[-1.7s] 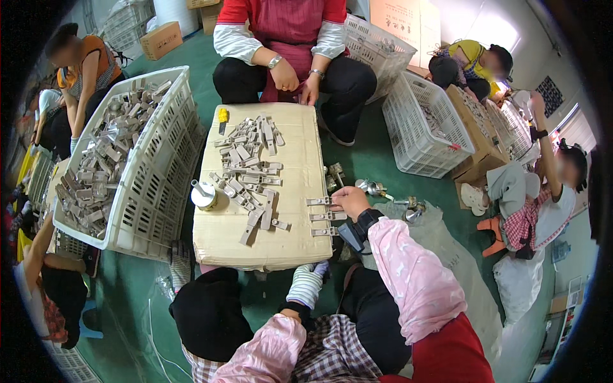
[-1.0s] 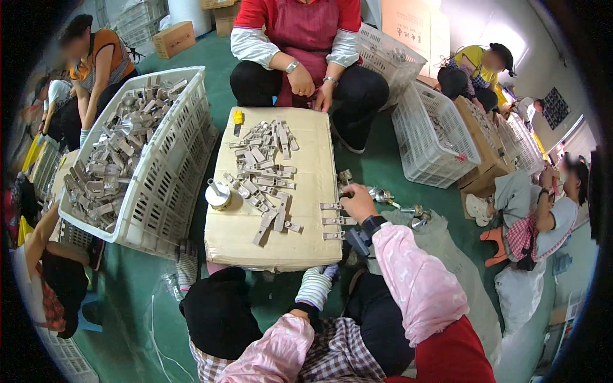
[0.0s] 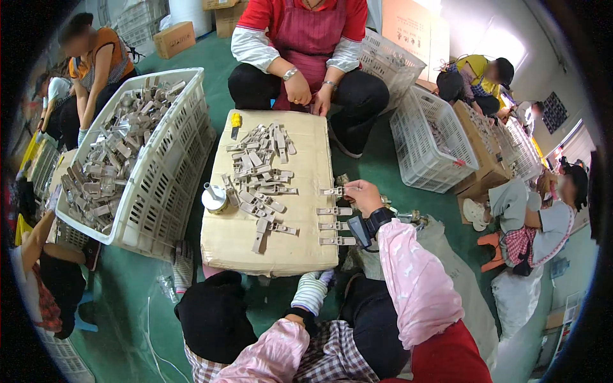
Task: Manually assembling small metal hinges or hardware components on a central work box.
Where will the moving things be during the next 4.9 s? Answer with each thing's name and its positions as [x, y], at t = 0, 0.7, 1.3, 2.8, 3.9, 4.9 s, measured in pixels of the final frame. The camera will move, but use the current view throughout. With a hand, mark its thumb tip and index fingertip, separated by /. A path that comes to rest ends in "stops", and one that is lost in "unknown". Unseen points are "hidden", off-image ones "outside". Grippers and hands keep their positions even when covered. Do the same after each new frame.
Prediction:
metal hinge: [284, 229] [284, 229] [284, 229] [282, 238] [329, 183] [327, 186]
right hand: [344, 188]/[345, 186] [338, 191]/[338, 190] [337, 195]/[338, 194] [282, 238]/[284, 228] [337, 178]/[339, 177] [335, 183]/[337, 184]

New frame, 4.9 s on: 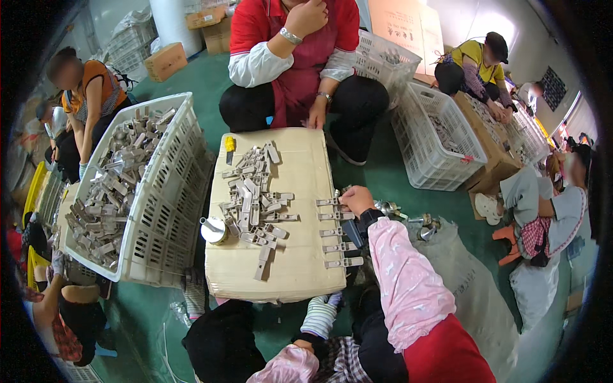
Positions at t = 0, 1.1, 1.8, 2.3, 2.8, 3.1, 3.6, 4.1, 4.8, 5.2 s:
metal hinge: [284, 217] [284, 217] [285, 223] [286, 217] [333, 184] [332, 187] [330, 188] stops
right hand: [339, 198]/[341, 198] [286, 222]/[290, 214] [286, 229]/[285, 224] [290, 208]/[282, 196] [344, 181]/[343, 180] [342, 183]/[341, 182] [341, 183]/[339, 183] [340, 183]/[339, 184] [340, 184]/[337, 185] [317, 194]/[329, 169]

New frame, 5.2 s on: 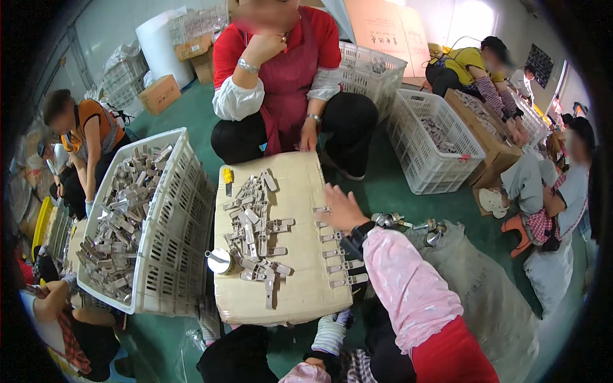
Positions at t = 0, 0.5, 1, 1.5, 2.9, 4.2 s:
round metal caster with stem: hidden hidden hidden hidden [400, 238] [344, 290]
right hand: [317, 215]/[327, 189] [305, 244]/[318, 209] [318, 209]/[331, 182] [397, 252]/[404, 240] [399, 248]/[404, 228] [358, 301]/[345, 275]

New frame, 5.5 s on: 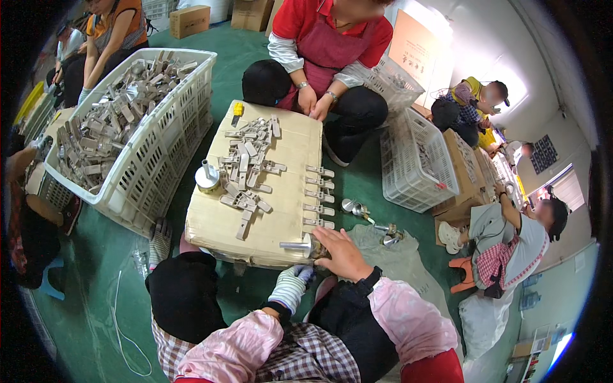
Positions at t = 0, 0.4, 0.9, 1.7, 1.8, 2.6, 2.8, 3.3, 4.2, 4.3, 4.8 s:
round metal caster with stem: [310, 246] [310, 246] [309, 245] [309, 245] [309, 245] [308, 244] [307, 245] [313, 243] [315, 236] [314, 236] [320, 225]
left hand: [311, 269]/[311, 269] [314, 268]/[314, 267] [315, 268]/[311, 263] [311, 267]/[308, 262] [314, 266]/[311, 262] [310, 258]/[306, 224] [307, 260]/[305, 232] [314, 253]/[310, 231] [317, 243]/[310, 224] [318, 239]/[308, 225] [323, 222]/[310, 220]
right hand: [320, 259]/[317, 229] [317, 257]/[316, 229] [316, 256]/[315, 228] [319, 254]/[316, 227] [323, 253]/[315, 227] [324, 255]/[314, 225] [330, 231]/[336, 224] [319, 239]/[321, 239] [326, 240]/[327, 242] [325, 240]/[325, 242] [334, 240]/[329, 238]

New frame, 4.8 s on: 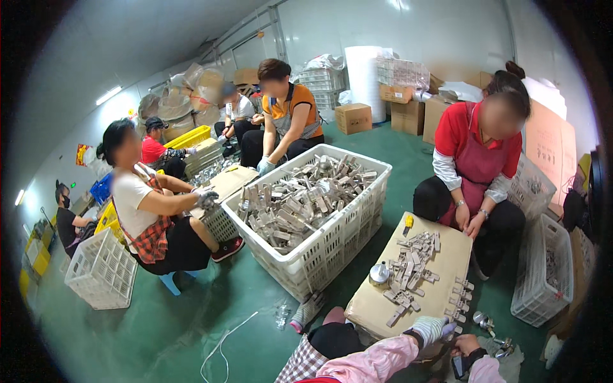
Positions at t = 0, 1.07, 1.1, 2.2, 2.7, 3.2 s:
left hand: [453, 325]/[444, 322] [443, 321]/[440, 319] [443, 322]/[442, 317] [436, 317]/[431, 318] [441, 316]/[435, 313] [441, 314]/[433, 313]
right hand: [455, 344]/[452, 343] [439, 339]/[452, 316] [440, 338]/[453, 316] [445, 332]/[452, 317] [449, 325]/[450, 314] [444, 333]/[457, 304]

